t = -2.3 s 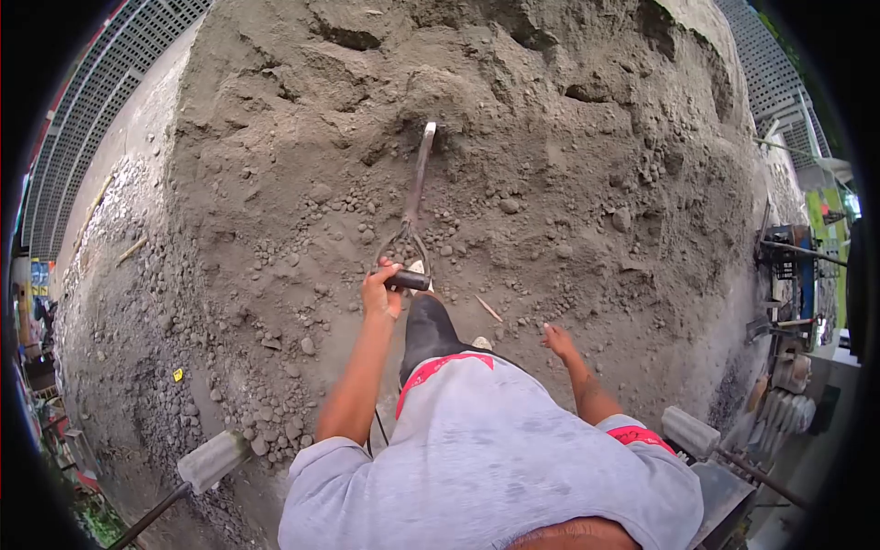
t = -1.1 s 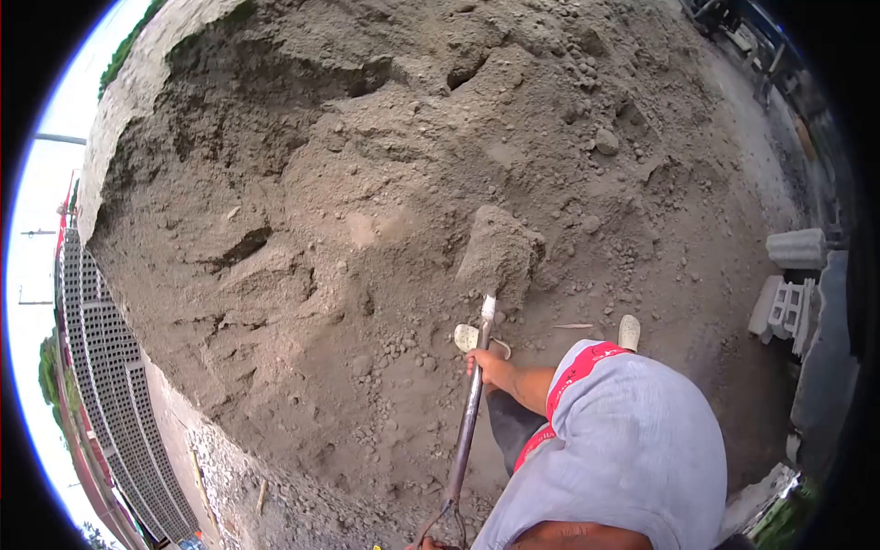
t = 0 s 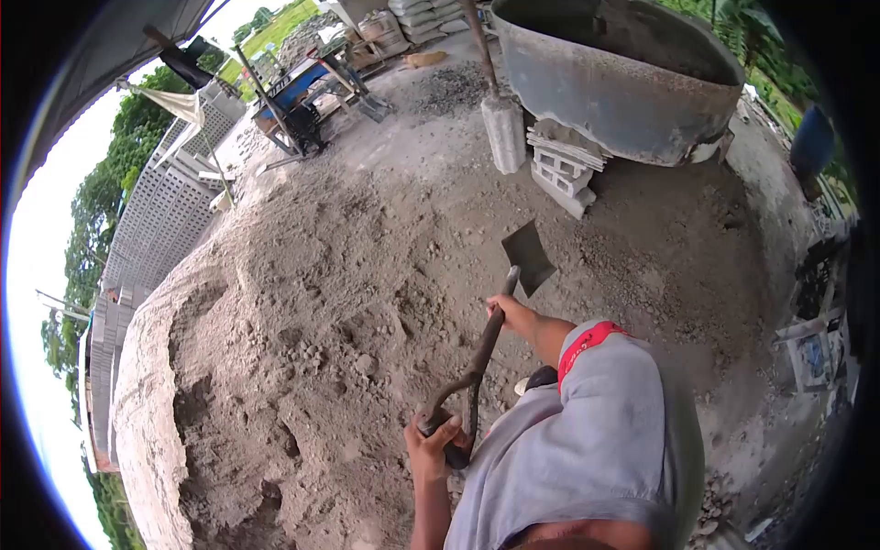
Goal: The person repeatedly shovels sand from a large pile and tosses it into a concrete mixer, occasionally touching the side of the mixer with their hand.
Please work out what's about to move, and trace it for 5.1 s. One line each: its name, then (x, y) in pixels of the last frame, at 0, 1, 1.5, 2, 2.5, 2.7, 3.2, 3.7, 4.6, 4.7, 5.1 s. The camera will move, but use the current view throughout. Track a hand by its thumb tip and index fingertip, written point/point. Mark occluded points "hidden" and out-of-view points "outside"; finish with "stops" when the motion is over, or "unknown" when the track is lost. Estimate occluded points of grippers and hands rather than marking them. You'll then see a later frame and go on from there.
metal shovel with D-grip handle: (492, 330) outside outside outside outside outside outside outside outside outside outside
left hand: (462, 424)/(453, 417) outside outside outside outside outside outside outside outside outside outside
right hand: (491, 298)/(493, 304) outside outside outside outside (444, 530)/(456, 523) outside outside (439, 544)/(442, 533) outside/(455, 544) outside

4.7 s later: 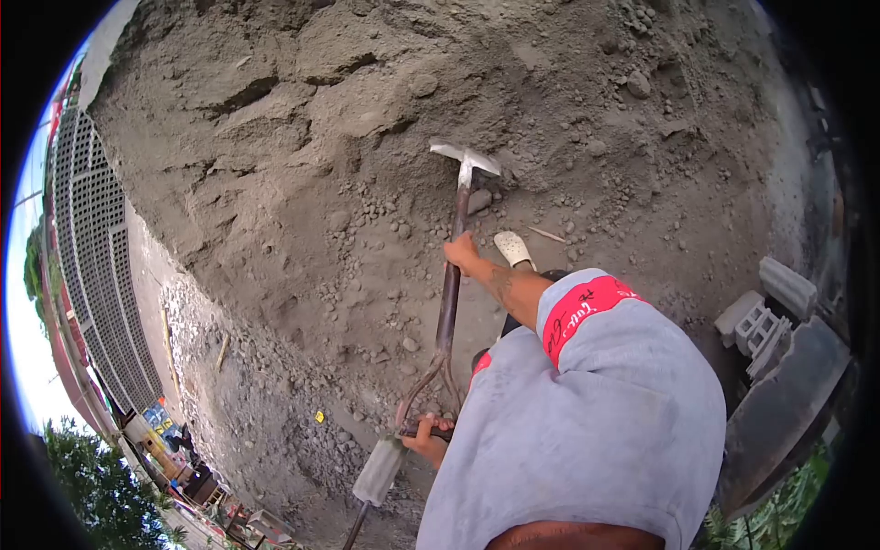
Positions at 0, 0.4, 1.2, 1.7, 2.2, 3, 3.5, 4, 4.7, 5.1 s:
metal shovel with D-grip handle: (454, 268) (419, 225) (433, 343) (383, 399) (367, 359) (387, 392) (397, 475) (398, 444) (405, 481) (415, 410)
left hand: (429, 417)/(418, 412) (407, 396)/(408, 398) (415, 448)/(411, 450) (406, 492)/(404, 491) (386, 438)/(386, 441) (388, 454)/(386, 455) (409, 527)/(407, 529) (408, 501)/(409, 502) (417, 533)/(408, 534) (430, 493)/(424, 493)
right hand: (448, 246)/(465, 238) (407, 199)/(428, 189) (434, 318)/(443, 317) (380, 392)/(391, 370) (373, 354)/(380, 339) (394, 380)/(401, 379) (405, 477)/(409, 472) (420, 442)/(411, 435) (402, 467)/(406, 467) (410, 372)/(412, 370)

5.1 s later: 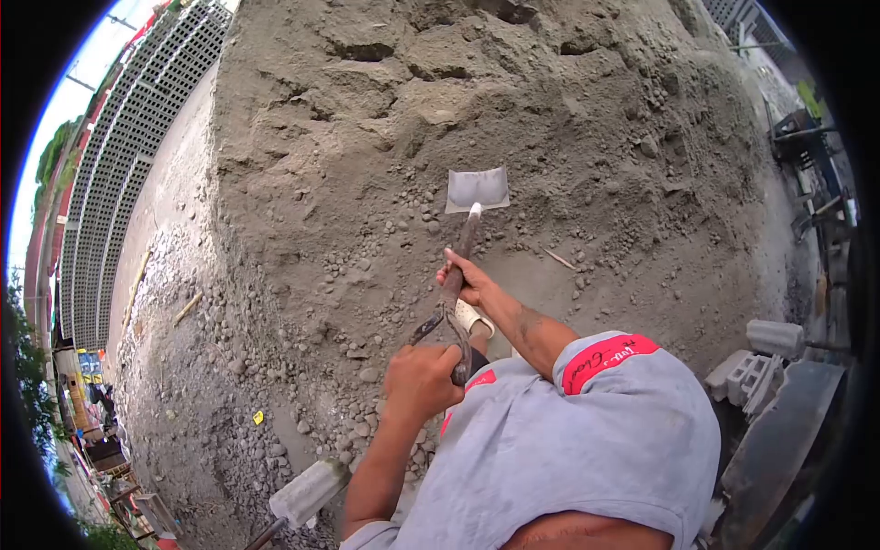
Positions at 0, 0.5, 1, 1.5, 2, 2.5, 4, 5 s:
metal shovel with D-grip handle: (461, 257) (468, 128) (463, 108) (457, 133) (464, 136) (462, 174) (610, 224) (672, 244)
left hand: (455, 373)/(449, 365) (482, 185)/(480, 178) (462, 154)/(463, 149) (463, 181)/(456, 167) (454, 162)/(450, 173) (426, 241)/(426, 246) (446, 237)/(443, 237) (680, 204)/(666, 208)
right hand: (449, 250)/(445, 262) (473, 156)/(468, 170) (463, 135)/(460, 145) (477, 160)/(475, 175) (544, 216)/(542, 226) (545, 187)/(547, 198) (612, 210)/(613, 213) (634, 238)/(633, 241)

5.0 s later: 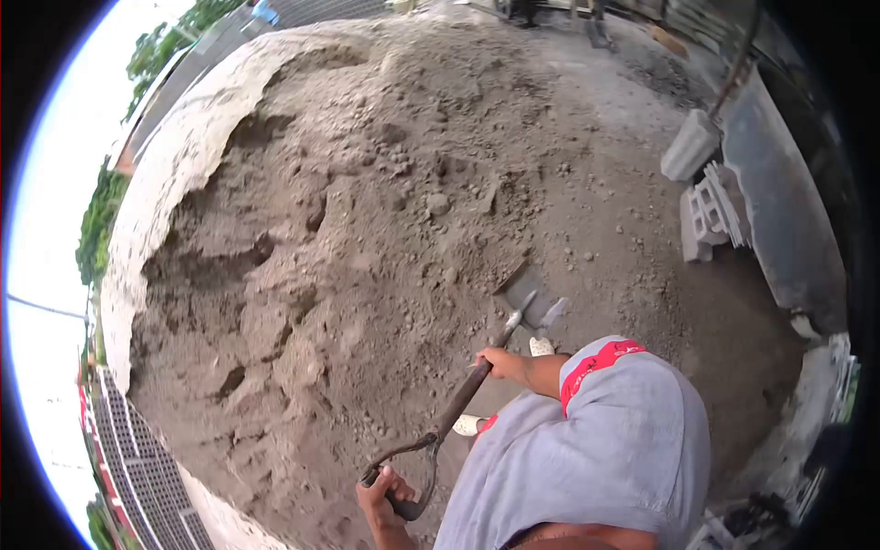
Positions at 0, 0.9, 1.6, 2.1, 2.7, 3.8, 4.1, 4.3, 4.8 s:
metal shovel with D-grip handle: (481, 368) (327, 464) (322, 442) (361, 425) (378, 438) (609, 341) (815, 270) (797, 308) (508, 486)
left hand: (387, 469)/(386, 476) (338, 493)/(346, 495) (337, 471)/(341, 472) (392, 486)/(393, 488) (426, 526)/(426, 529) (492, 481)/(491, 483) (790, 364)/(781, 374) (786, 439)/(776, 439) outside
right hand: (476, 351)/(477, 355) (358, 467)/(359, 472) (338, 450)/(353, 442) (354, 413)/(365, 409) (375, 433)/(376, 434) (595, 323)/(598, 328) (814, 204)/(806, 205) (782, 237)/(776, 237) (500, 446)/(501, 445)

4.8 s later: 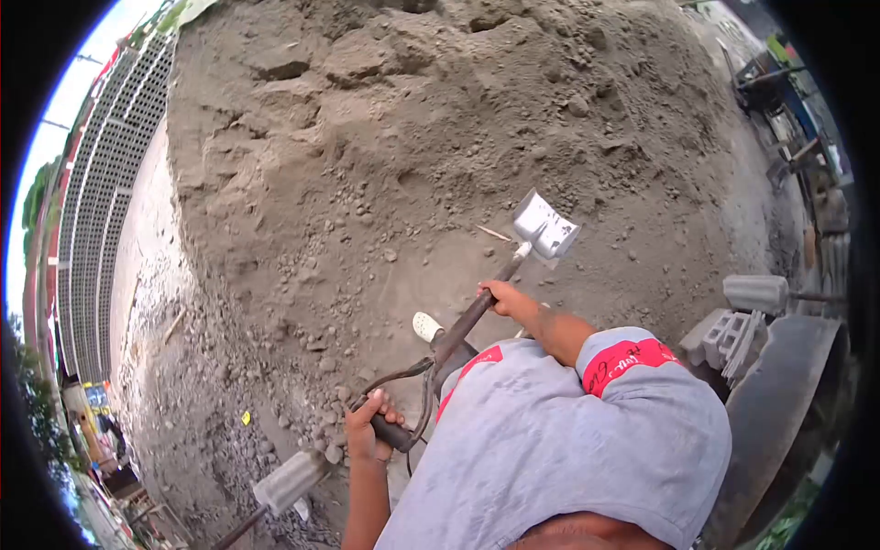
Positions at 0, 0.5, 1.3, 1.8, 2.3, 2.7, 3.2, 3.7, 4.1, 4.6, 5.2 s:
metal shovel with D-grip handle: (477, 309) (345, 220) (339, 188) (380, 198) (379, 211) (381, 252) (491, 258) (821, 364) (780, 329) (466, 300) (313, 206)
left hand: (379, 393)/(380, 405) (327, 269)/(328, 277) (326, 225)/(330, 228) (342, 265)/(339, 268) (339, 296)/(332, 298) (326, 378)/(321, 380) (354, 360)/(350, 356) (803, 335)/(811, 312) (713, 317)/(722, 292) (415, 429)/(400, 415) (307, 244)/(301, 246)
right hand: (480, 283)/(481, 284) (349, 260)/(353, 266) (361, 187)/(374, 203) (383, 191)/(397, 197) (379, 203)/(380, 205) (383, 246)/(383, 247) (484, 245)/(485, 248) (831, 350)/(824, 342) (794, 306)/(787, 304) (454, 290)/(455, 293) (328, 238)/(330, 243)

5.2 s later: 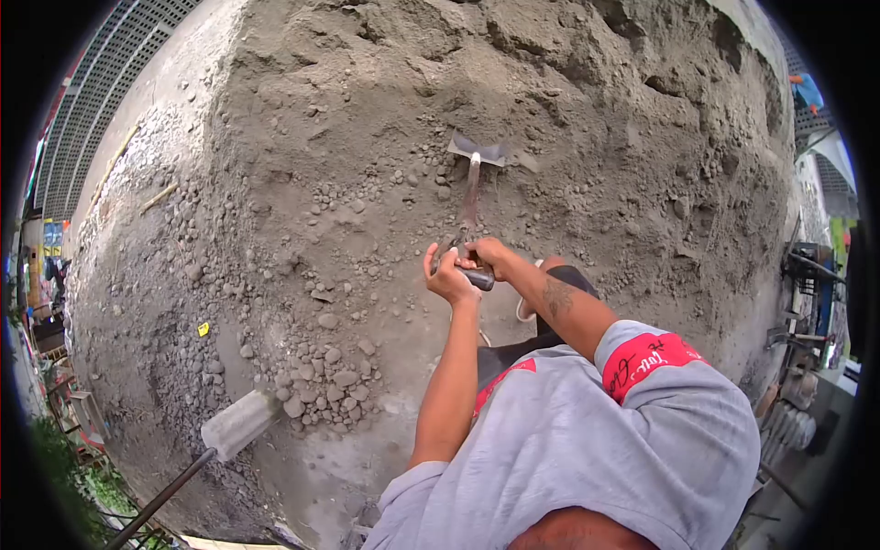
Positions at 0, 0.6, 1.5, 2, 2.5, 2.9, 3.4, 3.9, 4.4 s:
metal shovel with D-grip handle: (470, 203) (455, 172) (464, 195) (477, 259) (589, 339) (738, 495) (708, 517) (630, 401) (484, 193)
left hand: (452, 256)/(435, 248) (430, 205)/(429, 209) (432, 277)/(423, 280) (398, 394)/(392, 392) (439, 376)/(438, 370) (725, 459)/(726, 457) (689, 485)/(696, 479) (618, 478)/(614, 457) (421, 332)/(407, 321)
right hand: (461, 246)/(464, 256) (460, 181)/(465, 199) (456, 183)/(459, 185) (472, 240)/(475, 243) (595, 329)/(594, 333) (746, 485)/(742, 484) (721, 520)/(718, 516) (630, 342)/(628, 346) (460, 165)/(467, 163)

